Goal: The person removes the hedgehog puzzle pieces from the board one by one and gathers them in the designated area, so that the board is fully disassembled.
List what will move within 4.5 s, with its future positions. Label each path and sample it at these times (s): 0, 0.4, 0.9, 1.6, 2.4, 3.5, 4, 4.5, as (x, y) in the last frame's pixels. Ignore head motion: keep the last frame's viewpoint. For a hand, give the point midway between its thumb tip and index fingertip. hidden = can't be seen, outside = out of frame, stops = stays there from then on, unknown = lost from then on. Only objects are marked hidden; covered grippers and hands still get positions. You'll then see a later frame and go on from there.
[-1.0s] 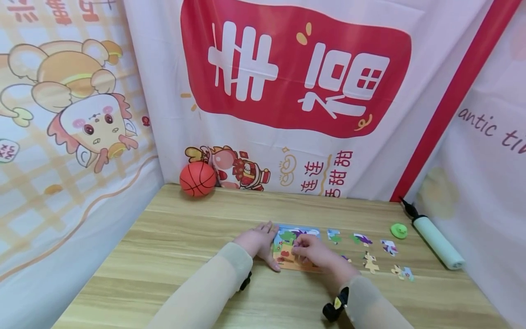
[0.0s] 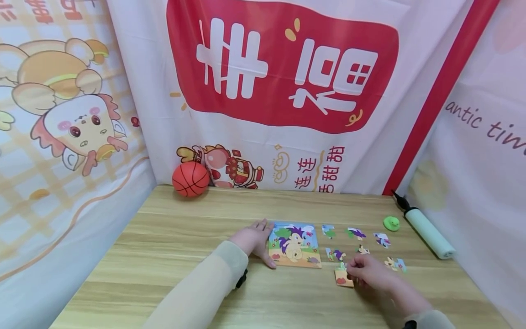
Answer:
beige hedgehog body puzzle piece: (294, 258) (294, 258) (294, 258) (294, 258) (294, 258) (296, 254) (300, 251) (356, 247)
right hand: (342, 271) (339, 264) (304, 243) (293, 254) (293, 254) (296, 247) (303, 244) (355, 241)

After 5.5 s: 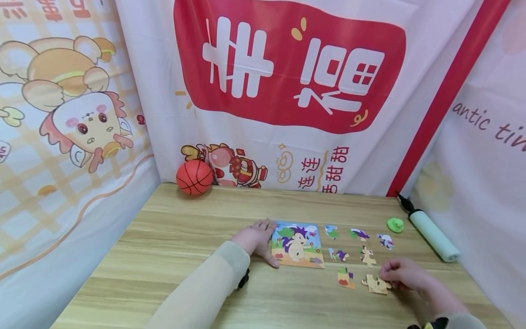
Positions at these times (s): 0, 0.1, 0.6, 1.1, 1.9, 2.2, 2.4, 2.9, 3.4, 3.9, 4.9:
green and orange corner puzzle piece with purple spot: (314, 259) (314, 259) (314, 259) (314, 259) (314, 259) (314, 259) (314, 258) (313, 255) (319, 253) (357, 241) (409, 288)
right hand: (376, 275) (376, 273) (358, 251) (316, 240) (307, 253) (307, 253) (307, 253) (310, 250) (320, 245) (356, 237) (408, 282)

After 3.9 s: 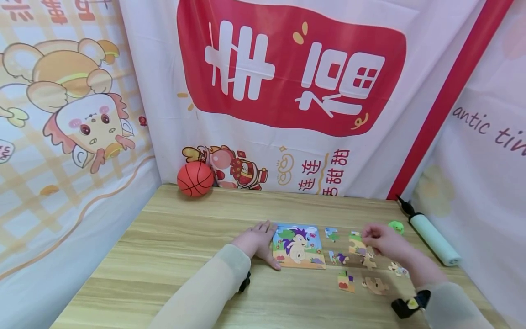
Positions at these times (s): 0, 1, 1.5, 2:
green and orange corner puzzle piece with purple spot: (358, 244) (409, 291) stops
right hand: (357, 239) (408, 285) (406, 286) (400, 281)

